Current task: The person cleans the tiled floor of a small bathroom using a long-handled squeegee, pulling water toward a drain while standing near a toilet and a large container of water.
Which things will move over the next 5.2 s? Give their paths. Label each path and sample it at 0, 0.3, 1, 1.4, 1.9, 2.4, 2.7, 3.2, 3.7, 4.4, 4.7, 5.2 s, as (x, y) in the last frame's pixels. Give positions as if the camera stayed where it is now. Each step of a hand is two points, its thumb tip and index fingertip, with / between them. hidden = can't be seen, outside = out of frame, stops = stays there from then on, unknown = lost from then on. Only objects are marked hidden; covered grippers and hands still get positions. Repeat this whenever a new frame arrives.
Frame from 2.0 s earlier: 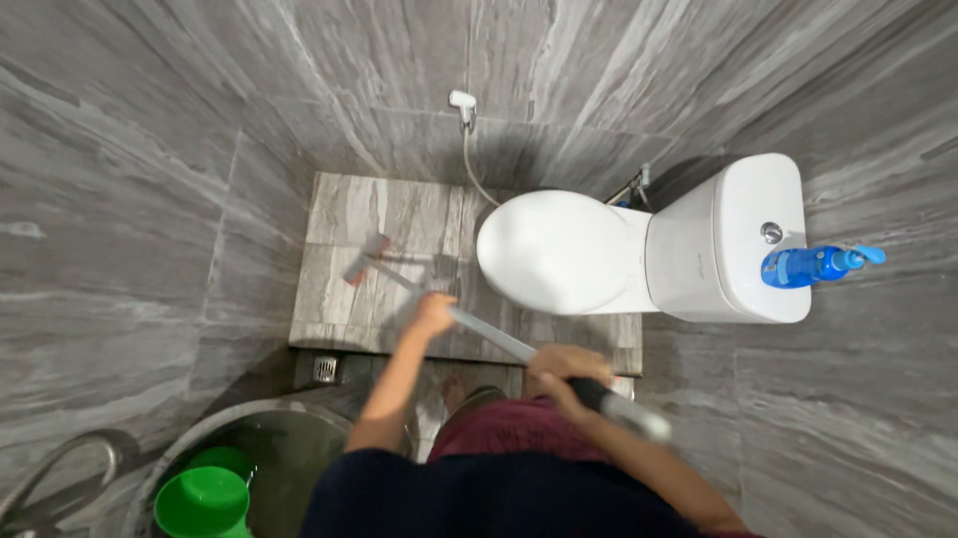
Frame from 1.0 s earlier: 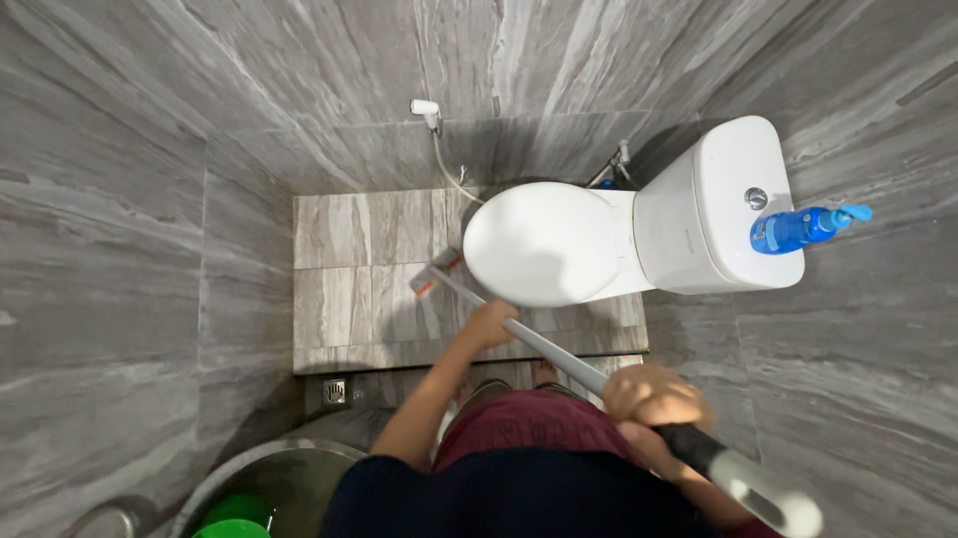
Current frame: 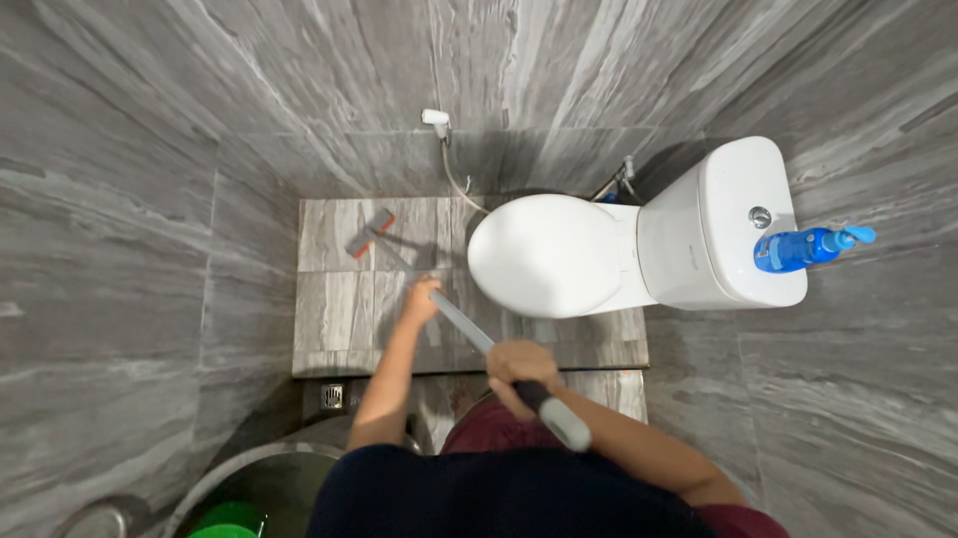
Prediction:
long-handled gray and orange squeegee: (457, 318) (520, 338) (514, 349) (496, 347) (529, 358) (439, 354) (513, 369) (458, 338) (500, 342) (491, 347) (433, 322) (449, 348)
left hand: (449, 292)/(447, 291) (506, 320)/(505, 312) (499, 336)/(498, 331) (471, 330)/(471, 316) (513, 350)/(512, 344) (424, 331)/(420, 330) (496, 357)/(495, 350) (450, 311)/(450, 310) (491, 324)/(484, 321) (484, 339)/(482, 324) (426, 299)/(425, 291) (447, 326)/(446, 323)
right hand: (491, 380)/(507, 386) (576, 408)/(595, 416) (601, 412)/(611, 419) (558, 401)/(573, 406) (627, 419)/(645, 430) (494, 409)/(510, 419) (572, 460)/(594, 469) (490, 423)/(502, 433) (553, 424)/(567, 427) (551, 434)/(565, 436) (463, 380)/(483, 389) (475, 427)/(488, 430)

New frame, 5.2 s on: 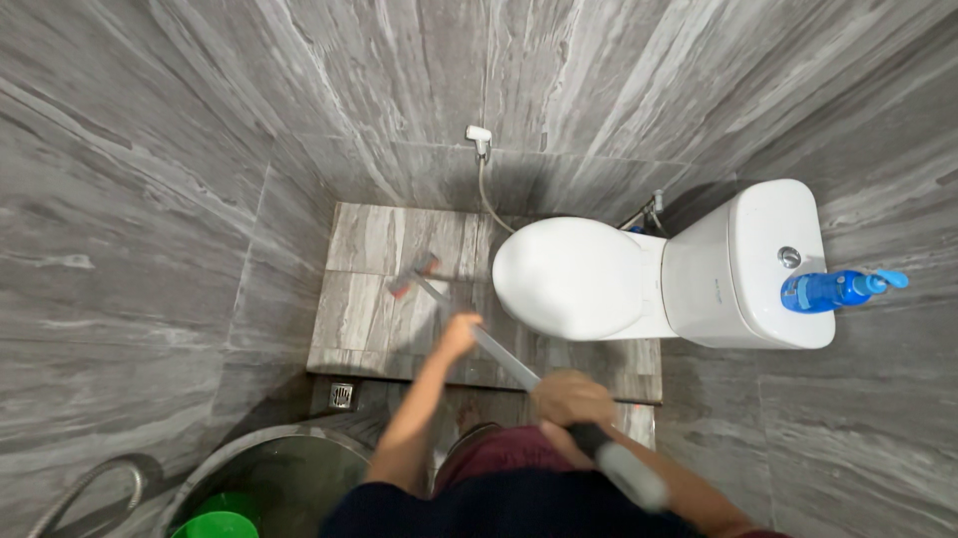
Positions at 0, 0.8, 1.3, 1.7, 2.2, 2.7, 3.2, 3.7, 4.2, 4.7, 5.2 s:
long-handled gray and orange squeegee: (497, 350) (473, 354) (530, 370) (479, 360) (562, 366) (525, 368) (509, 376) (551, 374) (473, 378) (539, 377) (519, 355)
left hand: (485, 332)/(484, 329) (456, 335)/(454, 331) (510, 360)/(509, 351) (461, 345)/(456, 341) (529, 354)/(528, 351) (498, 357)/(494, 349) (486, 364)/(483, 349) (526, 360)/(529, 353) (457, 356)/(453, 348) (524, 360)/(524, 353) (500, 335)/(498, 330)
right hand: (542, 421)/(555, 425) (515, 411)/(528, 418) (611, 441)/(634, 432) (539, 407)/(561, 417) (670, 434)/(690, 437) (607, 406)/(623, 419) (587, 429)/(602, 432) (655, 451)/(674, 462) (535, 439)/(556, 444) (592, 473)/(616, 482) (579, 417)/(587, 427)

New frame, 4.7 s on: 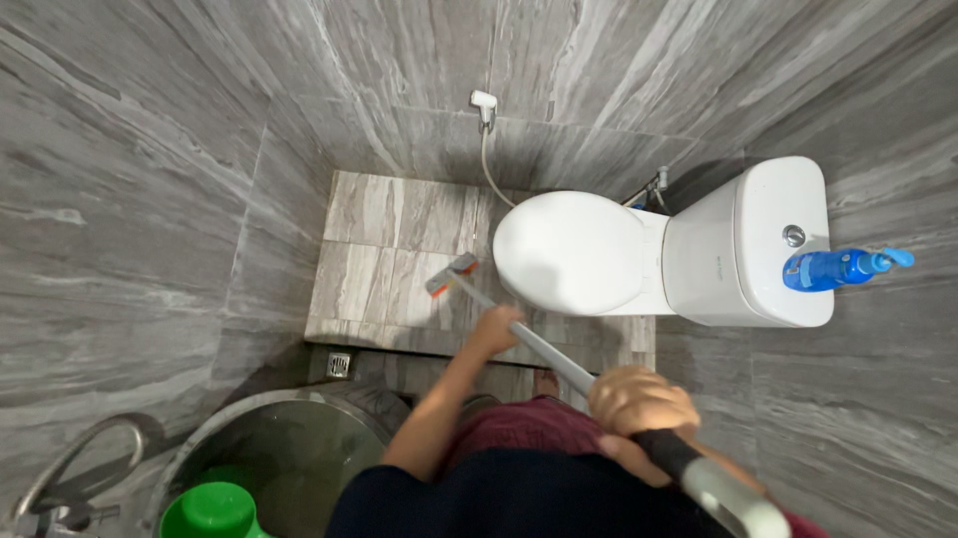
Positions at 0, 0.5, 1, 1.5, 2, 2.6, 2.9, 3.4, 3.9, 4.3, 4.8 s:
long-handled gray and orange squeegee: (537, 345) (518, 324) (477, 303) (541, 338) (572, 316) (554, 308) (612, 341) (517, 340) (473, 348) (502, 353) (427, 310)
left hand: (521, 332)/(521, 325) (498, 307)/(496, 302) (463, 278)/(461, 275) (523, 328)/(519, 321) (536, 302)/(535, 295) (515, 295)/(510, 291) (574, 330)/(567, 316) (487, 325)/(483, 318) (453, 338)/(450, 327) (491, 341)/(489, 333) (426, 281)/(426, 281)
right hand: (592, 431)/(615, 440) (580, 380)/(587, 390) (517, 359)/(531, 366) (610, 423)/(623, 421) (661, 375)/(672, 375) (662, 348)/(676, 360) (751, 415)/(772, 417) (598, 388)/(615, 388) (537, 400)/(554, 403) (558, 432)/(579, 424) (454, 382)/(464, 385)

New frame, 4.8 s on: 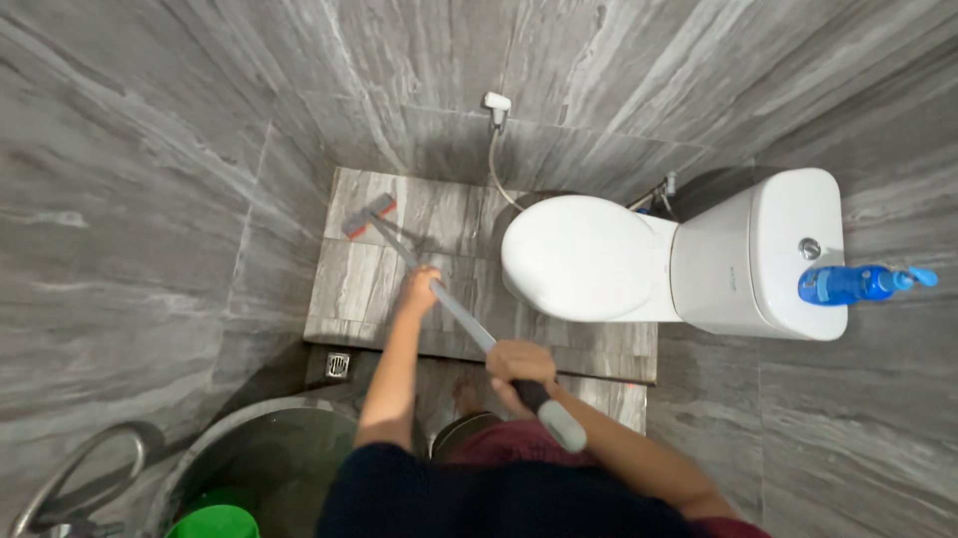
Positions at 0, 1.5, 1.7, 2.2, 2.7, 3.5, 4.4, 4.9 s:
long-handled gray and orange squeegee: (455, 309) (545, 311) (594, 346) (497, 312) (522, 355) (511, 361) (484, 370) (581, 366)
left hand: (448, 280)/(447, 280) (525, 277)/(521, 277) (556, 328)/(557, 321) (476, 281)/(473, 280) (497, 329)/(501, 322) (492, 339)/(490, 333) (464, 345)/(459, 345) (548, 349)/(542, 345)
right hand: (496, 381)/(504, 384) (602, 382)/(612, 393) (701, 420)/(714, 427) (542, 375)/(558, 384) (589, 452)/(606, 451) (574, 458)/(597, 463) (552, 452)/(578, 454) (686, 484)/(701, 476)

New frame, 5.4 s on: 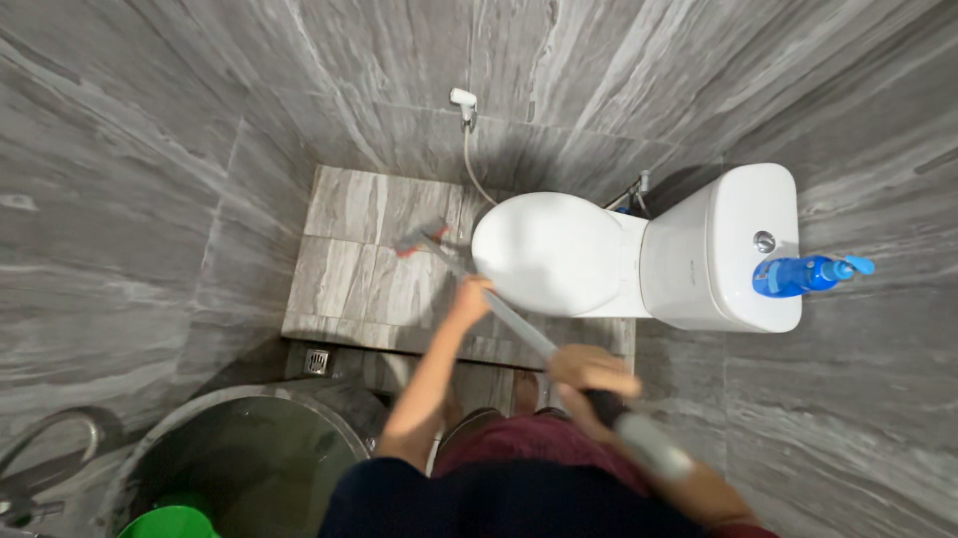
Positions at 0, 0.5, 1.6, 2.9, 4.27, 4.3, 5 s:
long-handled gray and orange squeegee: (512, 320) (473, 324) (508, 332) (522, 301) outside outside outside
left hand: (498, 296)/(497, 289) (462, 304)/(461, 297) (496, 312)/(496, 308) (501, 279)/(501, 276) (504, 515)/(502, 517) (499, 528)/(497, 527) outside
right hand: (555, 384)/(564, 390) (504, 392)/(520, 405) (550, 391)/(559, 399) (577, 356)/(589, 366) outside outside outside

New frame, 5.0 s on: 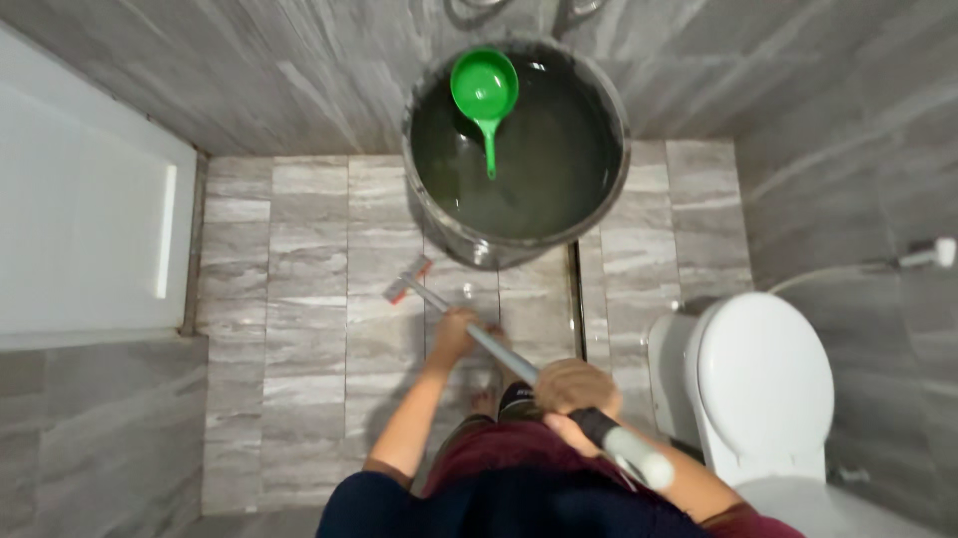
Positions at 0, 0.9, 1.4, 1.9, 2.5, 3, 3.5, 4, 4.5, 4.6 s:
long-handled gray and orange squeegee: (495, 348) (421, 335) (463, 343) (420, 368) (389, 377) (447, 373) (452, 380) (449, 409) (428, 415) (446, 416)
left hand: (483, 328)/(481, 325) (421, 316)/(417, 313) (461, 339)/(459, 329) (421, 349)/(421, 347) (394, 353)/(390, 349) (458, 353)/(455, 353) (464, 365)/(463, 354) (467, 395)/(471, 387) (443, 385)/(445, 388) (465, 395)/(468, 394)
right hand: (549, 417)/(566, 420) (443, 363)/(453, 362) (464, 358)/(482, 359) (431, 396)/(450, 400) (416, 420)/(430, 421) (426, 432)/(444, 430) (445, 433)/(464, 432) (421, 458)/(441, 451) (401, 470)/(417, 467) (412, 475)/(429, 472)

